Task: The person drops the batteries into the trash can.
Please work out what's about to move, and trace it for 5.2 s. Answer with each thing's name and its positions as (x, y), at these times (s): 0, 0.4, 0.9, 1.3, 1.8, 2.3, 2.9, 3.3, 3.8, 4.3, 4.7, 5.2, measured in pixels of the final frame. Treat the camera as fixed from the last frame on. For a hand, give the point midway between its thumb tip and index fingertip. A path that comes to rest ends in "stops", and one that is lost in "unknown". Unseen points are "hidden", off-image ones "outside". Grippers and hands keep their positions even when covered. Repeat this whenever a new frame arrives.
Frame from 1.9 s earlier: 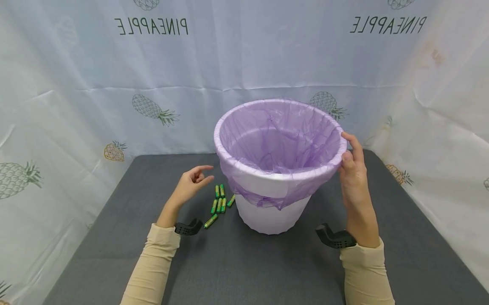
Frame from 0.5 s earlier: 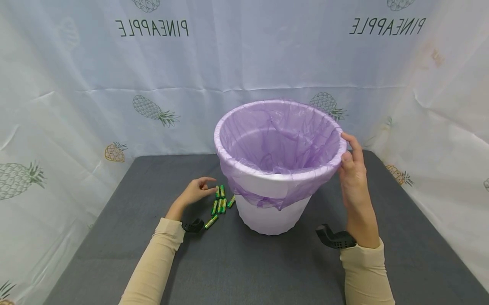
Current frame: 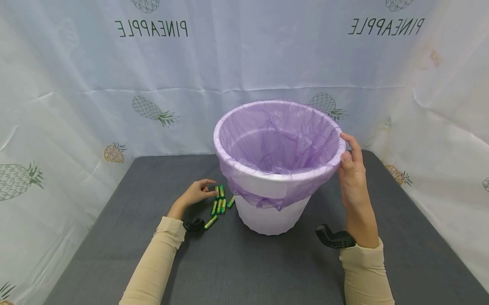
green and yellow battery: (217, 191) (217, 191) (217, 191) (217, 191) (217, 191) (215, 188) (214, 183) (213, 175) (212, 160) (203, 143) (212, 137) (231, 151)
left hand: (216, 190) (216, 192) (216, 192) (216, 193) (216, 193) (215, 191) (214, 185) (214, 177) (211, 162) (202, 145) (210, 138) (221, 137)

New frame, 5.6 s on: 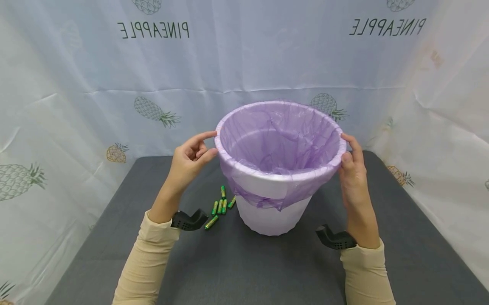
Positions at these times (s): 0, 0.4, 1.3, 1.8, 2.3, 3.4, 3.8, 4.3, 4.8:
green and yellow battery: (223, 191) (223, 191) (223, 191) (223, 191) (223, 191) (222, 190) (221, 190) (217, 184) (214, 178)
left hand: (214, 144) (211, 156) (219, 171) (220, 177) (217, 185) (223, 192) (223, 194) (217, 186) (213, 179)

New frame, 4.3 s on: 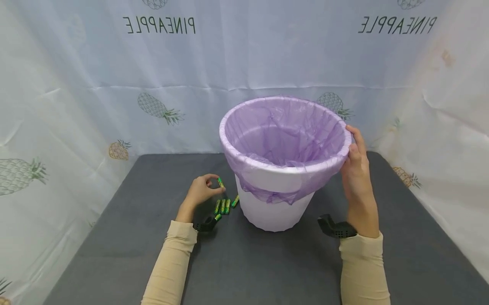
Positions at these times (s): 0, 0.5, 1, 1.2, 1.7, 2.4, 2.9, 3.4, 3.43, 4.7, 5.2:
green and yellow battery: (221, 183) (218, 176) (213, 167) (214, 164) (208, 152) (213, 139) (227, 132) (230, 134) (230, 134) hidden hidden
left hand: (221, 185) (217, 178) (212, 169) (212, 167) (206, 153) (209, 140) (224, 133) (226, 135) (226, 134) (211, 166) (210, 180)

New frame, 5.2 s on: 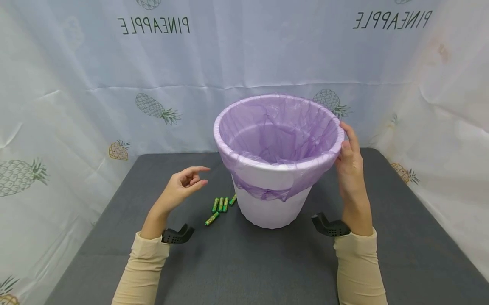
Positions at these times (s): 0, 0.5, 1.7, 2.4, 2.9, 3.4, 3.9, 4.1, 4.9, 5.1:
green and yellow battery: (212, 219) (212, 219) (214, 219) (218, 220) (215, 220) (214, 221) (212, 213) (209, 205) (206, 186) (204, 181)
left hand: (206, 179) (207, 197) (210, 221) (218, 224) (213, 227) (206, 228) (205, 219) (203, 212) (199, 193) (197, 187)

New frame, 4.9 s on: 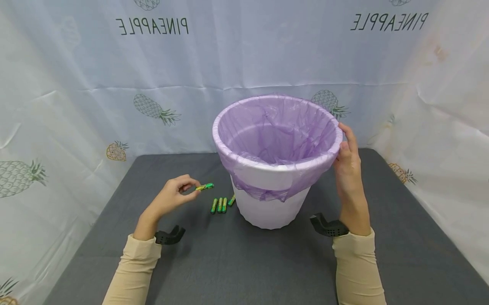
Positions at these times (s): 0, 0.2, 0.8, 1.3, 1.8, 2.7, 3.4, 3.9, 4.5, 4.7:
green and yellow battery: (205, 186) (203, 181) (201, 168) (196, 153) (195, 141) (217, 130) (228, 143) hidden hidden hidden
left hand: (198, 194) (195, 188) (192, 175) (187, 161) (186, 149) (209, 137) (216, 132) (208, 138) (200, 160) (202, 167)

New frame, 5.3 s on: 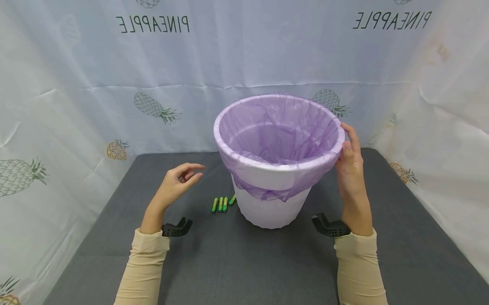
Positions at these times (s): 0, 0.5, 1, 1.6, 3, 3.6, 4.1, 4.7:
green and yellow battery: (215, 204) (215, 204) (215, 204) (215, 204) (215, 204) (216, 204) (215, 201) (211, 194)
white trash can with purple liner: (277, 162) (277, 162) (277, 162) (277, 162) (289, 164) stops
left hand: (201, 174) (205, 184) (206, 189) (206, 190) (215, 207) (215, 206) (215, 204) (211, 196)
right hand: (344, 130) (344, 130) (348, 132) (346, 133) (361, 135) (357, 134) stops

